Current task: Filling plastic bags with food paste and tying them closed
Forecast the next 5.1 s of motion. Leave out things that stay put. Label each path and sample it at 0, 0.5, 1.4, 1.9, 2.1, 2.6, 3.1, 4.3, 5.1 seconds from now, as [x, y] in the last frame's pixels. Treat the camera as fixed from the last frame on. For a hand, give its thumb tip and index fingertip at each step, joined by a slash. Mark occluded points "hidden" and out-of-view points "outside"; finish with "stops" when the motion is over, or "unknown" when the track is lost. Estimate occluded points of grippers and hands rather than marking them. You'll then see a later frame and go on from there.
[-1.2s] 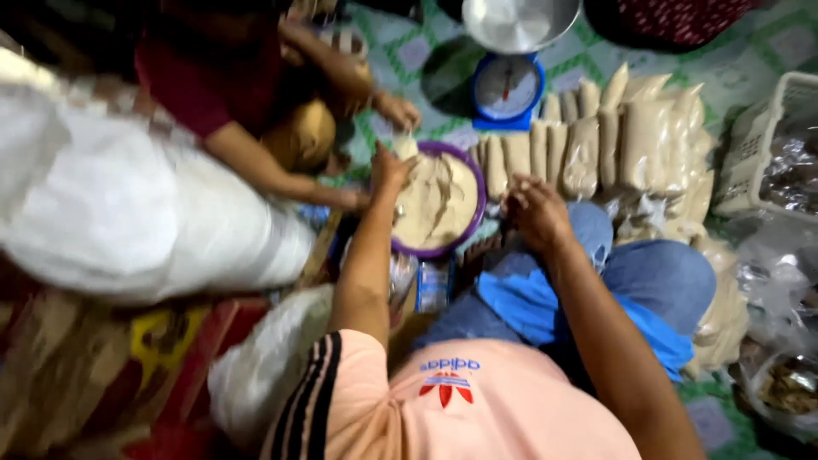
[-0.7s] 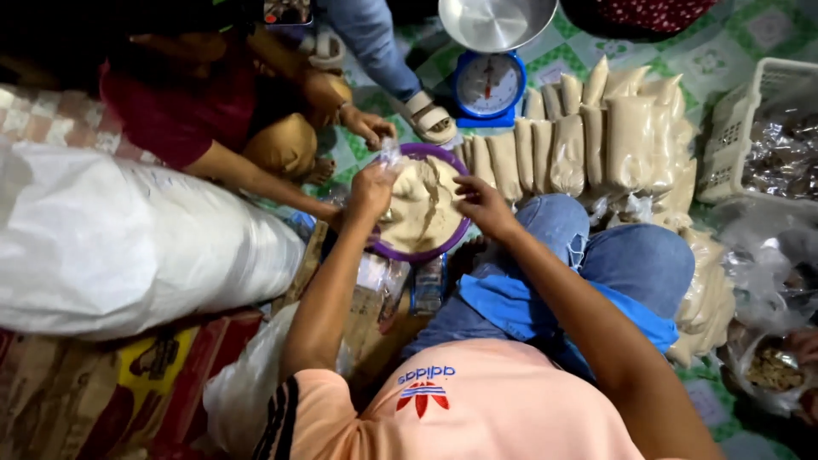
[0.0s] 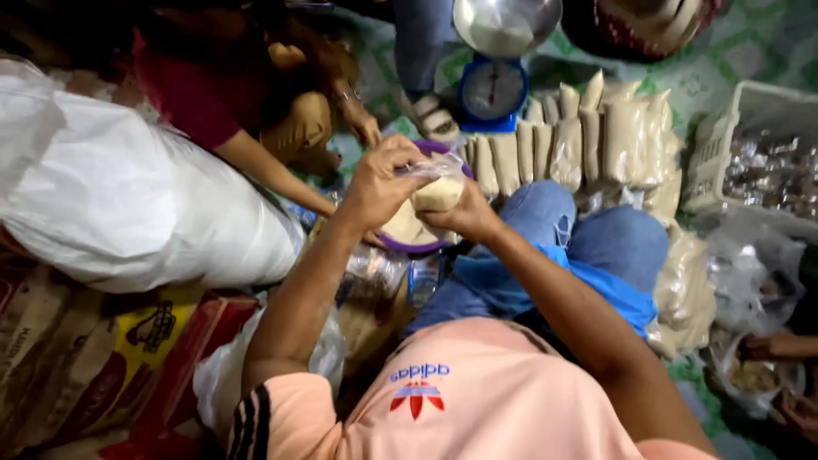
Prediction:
clear plastic bag of beige paste: [437, 188] [432, 182] [506, 34] [525, 48] [533, 58] [535, 58] [534, 59] [562, 9] [440, 186]
left hand: [433, 178]/[429, 170] [420, 172]/[429, 167] [469, 14]/[463, 22] [496, 61]/[498, 55] [513, 75]/[510, 81] [508, 99]/[495, 73] [505, 102]/[492, 76] outside [416, 141]/[408, 157]
right hand: [412, 222]/[426, 185] [410, 210]/[434, 143] [469, 214]/[467, 200] [474, 213]/[464, 202] [477, 212]/[468, 204] [484, 206]/[475, 196] [486, 203]/[477, 193] [490, 200]/[492, 177] [420, 199]/[418, 173]

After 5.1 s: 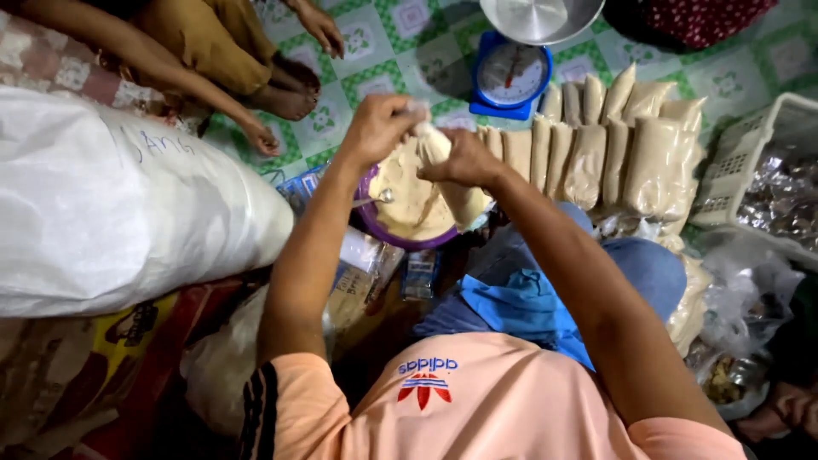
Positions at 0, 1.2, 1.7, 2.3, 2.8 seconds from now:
clear plastic bag of beige paste: [449, 169] [494, 165] [493, 176] [461, 158] [482, 153]
left hand: [428, 117]/[417, 135] [372, 196]/[364, 186] [370, 196]/[364, 180] [376, 173]/[379, 162] [485, 163]/[483, 158]
right hand: [424, 181]/[424, 150] [441, 167]/[442, 171] [443, 170]/[448, 171] [451, 176]/[462, 155] [449, 181]/[472, 163]

